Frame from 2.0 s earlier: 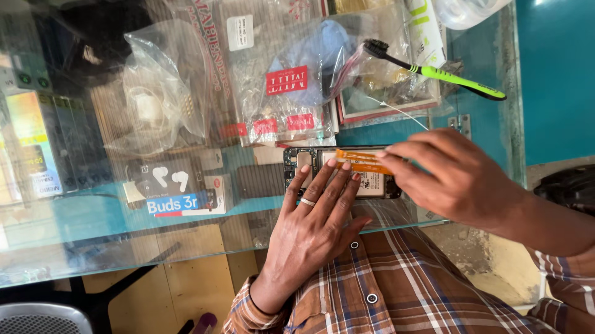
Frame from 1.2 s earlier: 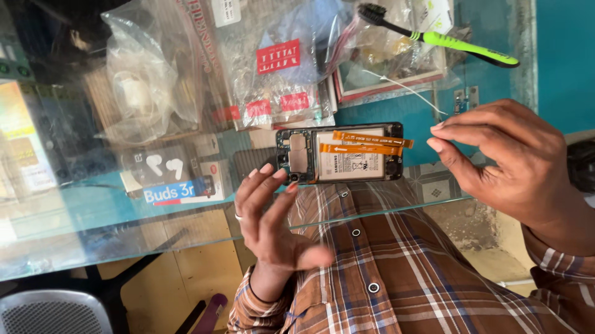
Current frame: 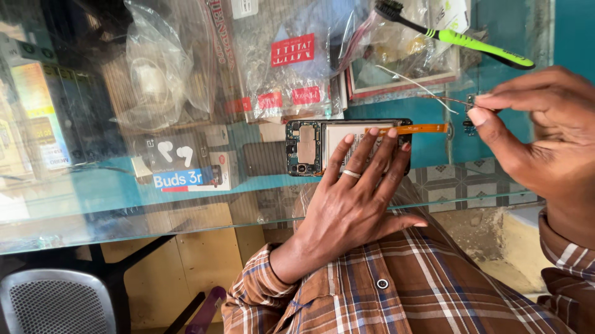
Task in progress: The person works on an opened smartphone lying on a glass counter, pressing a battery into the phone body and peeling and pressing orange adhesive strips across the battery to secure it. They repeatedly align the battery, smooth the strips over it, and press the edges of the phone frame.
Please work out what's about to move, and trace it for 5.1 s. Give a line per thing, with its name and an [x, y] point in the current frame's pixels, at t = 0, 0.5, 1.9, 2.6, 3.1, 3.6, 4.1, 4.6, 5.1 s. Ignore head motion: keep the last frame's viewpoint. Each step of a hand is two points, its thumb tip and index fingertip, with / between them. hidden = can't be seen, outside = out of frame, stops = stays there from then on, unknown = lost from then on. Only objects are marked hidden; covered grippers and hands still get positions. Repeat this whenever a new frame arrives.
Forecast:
opened smartphone with battery: [348, 148] [348, 148] [348, 148] [343, 157] [347, 160] [341, 161] [341, 160] [340, 159] [352, 156]
dark orange flex strip with printed text: [446, 99] [390, 172] [356, 190] [345, 148] [345, 147] [346, 145] [348, 147] [349, 145] [365, 141]
bright orange flex strip with arrow: [408, 130] [396, 128] [396, 128] [396, 128] hidden hidden hidden hidden [405, 125]
left hand: [422, 223]/[400, 145] [390, 169]/[386, 153] [368, 201]/[354, 203] [328, 197]/[308, 142] [329, 192]/[319, 146] [343, 198]/[319, 152] [355, 196]/[320, 150] [356, 211]/[319, 143] [375, 212]/[336, 141]
right hand: [475, 108]/[487, 97] [408, 172]/[425, 140] [399, 211]/[385, 191] [375, 167]/[358, 152] [380, 168]/[363, 153] [379, 163]/[360, 145] [381, 162]/[362, 146] [375, 161]/[361, 146] [423, 169]/[429, 142]

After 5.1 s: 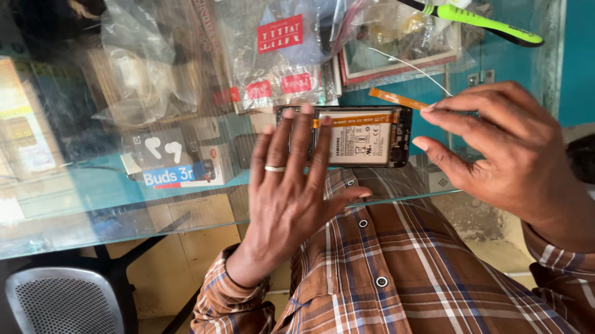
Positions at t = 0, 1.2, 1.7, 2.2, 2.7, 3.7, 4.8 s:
bright orange flex strip with arrow: [400, 100] [415, 85] stops
small blue circuit board: [470, 95] [470, 95] [456, 129] [415, 166] [408, 152] [404, 123] [402, 120]
left hand: [370, 192]/[326, 120] [386, 191]/[367, 128] [388, 192]/[380, 142] [401, 178]/[403, 149] [384, 163]/[382, 149] [371, 152]/[373, 126] [371, 154]/[367, 115]
right hand: [419, 145]/[426, 116] [478, 106]/[520, 61] [448, 141]/[460, 136] [414, 182]/[424, 178] [413, 170]/[425, 136] [407, 156]/[412, 131] [403, 153]/[407, 128]

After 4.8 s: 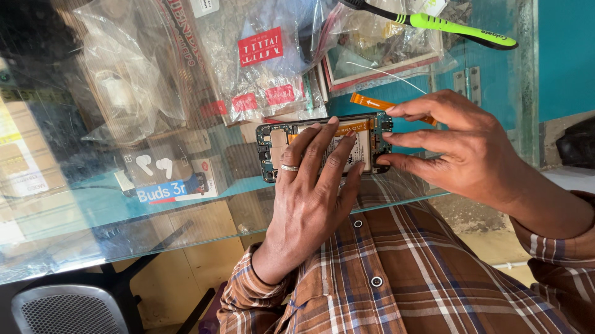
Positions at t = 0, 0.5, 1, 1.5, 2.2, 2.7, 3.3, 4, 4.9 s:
dark orange flex strip with printed text: [338, 130] [327, 133] stops
small blue circuit board: [385, 133] [381, 130] [380, 130] [380, 136] hidden hidden [379, 145] [378, 145] [382, 141]
left hand: [357, 167]/[349, 132] [339, 155]/[354, 111] [339, 158]/[352, 116] [340, 163]/[350, 127] [343, 176]/[350, 138] [350, 186]/[358, 145] [350, 183]/[357, 142] [349, 182]/[356, 140] [351, 183]/[362, 138]
right hand: [389, 164]/[390, 140] [385, 160]/[389, 137] [387, 161]/[386, 142] [389, 153]/[383, 128] [393, 156]/[378, 128] [393, 154]/[379, 122] [395, 152]/[380, 119] [395, 153]/[383, 127] [396, 137]/[380, 112]

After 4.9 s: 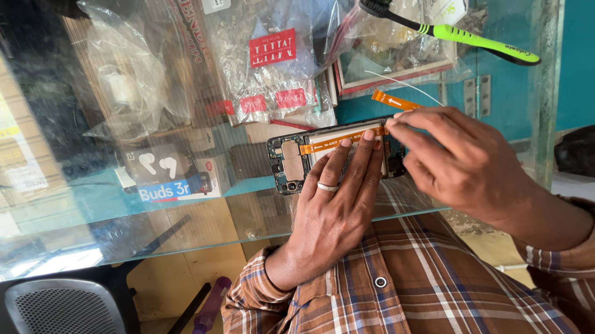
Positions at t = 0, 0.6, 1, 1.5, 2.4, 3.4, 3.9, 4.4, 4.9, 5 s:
dark orange flex strip with printed text: [341, 140] [344, 138] [315, 145] [326, 137] [349, 119] stops
bright orange flex strip with arrow: [405, 105] [405, 105] hidden hidden [405, 109] [442, 135] [442, 173] [411, 198] [345, 159] [341, 148]
left hand: [361, 190]/[375, 144] [371, 209]/[382, 188] [371, 204]/[374, 184] [372, 206]/[379, 188] [371, 205]/[371, 190] [375, 218]/[369, 212] [376, 217]/[369, 211] [386, 249]/[358, 177] [330, 188]/[301, 168] [333, 188]/[288, 167]
right hand: [409, 144]/[395, 119] [412, 146]/[411, 128] [341, 147]/[324, 134] [316, 155]/[317, 136] [422, 130]/[433, 110] [469, 159]/[475, 144] [467, 202]/[467, 185] [454, 201]/[456, 194] [404, 167]/[379, 155] [395, 153]/[367, 143]

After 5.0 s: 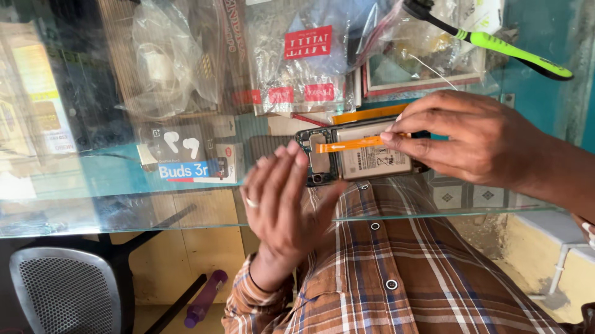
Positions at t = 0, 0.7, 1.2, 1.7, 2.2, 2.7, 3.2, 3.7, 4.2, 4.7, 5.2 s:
bright orange flex strip with arrow: [361, 143] [367, 146] [365, 148] [377, 143] [384, 142] [377, 144] [378, 141] [377, 142] stops
left hand: [348, 182]/[308, 153] [396, 211]/[371, 155] [397, 207]/[373, 151] [407, 201]/[382, 146] [411, 197]/[392, 142] [406, 199]/[386, 144] stops
right hand: [413, 155]/[387, 141] [421, 155]/[404, 135] [445, 136]/[447, 115] [427, 194]/[413, 114] [429, 183]/[415, 116] [424, 194]/[408, 117] [426, 181]/[433, 126] [427, 163]/[432, 124] [436, 147]/[429, 123] [437, 157]/[426, 125] [441, 136]/[429, 123]

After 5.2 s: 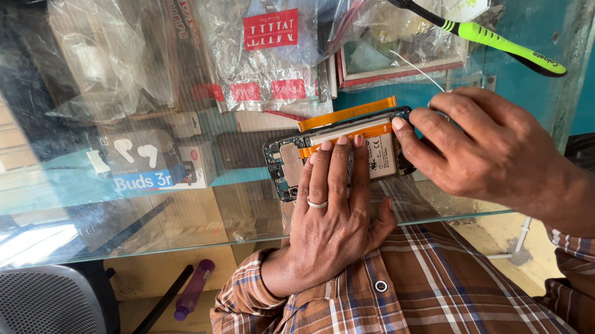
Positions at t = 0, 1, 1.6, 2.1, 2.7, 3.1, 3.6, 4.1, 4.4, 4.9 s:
opened smartphone with battery: [339, 154] [331, 157] [332, 162] [328, 163] [326, 166] [325, 166] [325, 166] [320, 169] [318, 168] [314, 168]
bright orange flex strip with arrow: [348, 140] [340, 143] [341, 147] [336, 148] [332, 152] [332, 152] [332, 152] [333, 151] [331, 152] [327, 154]
left hand: [385, 199]/[357, 142] [378, 194]/[371, 139] [382, 192]/[373, 142] [373, 187]/[363, 143] [375, 190]/[370, 146] [374, 186]/[370, 145] [378, 186]/[362, 143] [349, 197]/[364, 152] [349, 197]/[374, 156] [353, 208]/[372, 154]
right hand: [419, 132]/[406, 119] [409, 157]/[398, 126] [408, 151]/[408, 141] [423, 156]/[409, 130] [403, 182]/[400, 136] [397, 173]/[389, 129] [404, 168]/[394, 131] [398, 201]/[396, 143] [398, 198]/[396, 148] [395, 190]/[394, 147]

